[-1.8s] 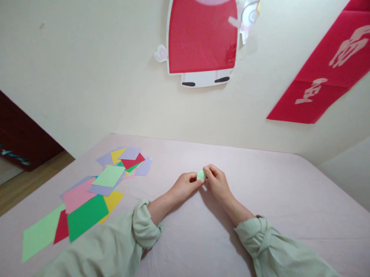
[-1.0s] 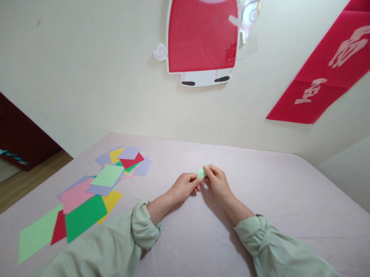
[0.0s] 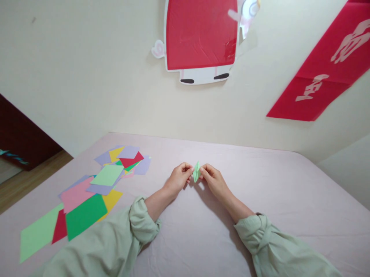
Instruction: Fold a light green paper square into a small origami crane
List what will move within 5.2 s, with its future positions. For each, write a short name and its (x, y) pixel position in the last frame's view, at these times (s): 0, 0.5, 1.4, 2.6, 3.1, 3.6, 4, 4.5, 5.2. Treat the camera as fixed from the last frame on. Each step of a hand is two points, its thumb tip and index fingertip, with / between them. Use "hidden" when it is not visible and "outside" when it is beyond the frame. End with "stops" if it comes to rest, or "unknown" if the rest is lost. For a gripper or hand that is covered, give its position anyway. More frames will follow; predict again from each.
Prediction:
left hand: (196, 169)/(193, 172) (200, 172)/(194, 176) (198, 169)/(191, 174) (194, 165)/(190, 174) (197, 169)/(192, 174) (197, 171)/(197, 162) (194, 175)/(199, 171) (194, 170)/(195, 169) (197, 170)/(193, 172)

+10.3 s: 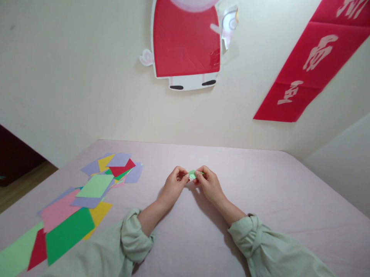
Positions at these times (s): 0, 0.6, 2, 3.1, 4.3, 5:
light green folded origami paper: (192, 175) (191, 175) (185, 177) (183, 179) (186, 174) (187, 174)
left hand: (189, 175)/(187, 176) (188, 172)/(185, 171) (186, 171)/(185, 177) (184, 169)/(184, 179) (187, 171)/(183, 177) (188, 171)/(184, 181)
right hand: (195, 172)/(196, 176) (195, 171)/(196, 176) (186, 180)/(189, 185) (184, 181)/(188, 187) (186, 178)/(192, 187) (189, 176)/(193, 179)

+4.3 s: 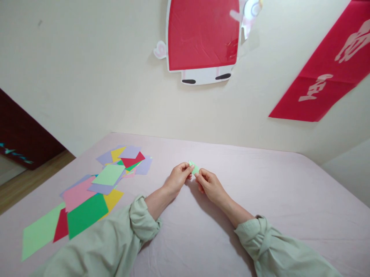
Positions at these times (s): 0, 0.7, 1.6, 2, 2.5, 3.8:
left hand: (196, 166)/(191, 172) (197, 166)/(192, 176) (196, 169)/(195, 170) (197, 170)/(196, 172) (196, 169)/(195, 164) (197, 172)/(194, 170)
right hand: (195, 173)/(200, 183) (198, 172)/(201, 175) (204, 170)/(203, 169) (202, 172)/(201, 170) (203, 174)/(200, 172) (199, 170)/(201, 175)

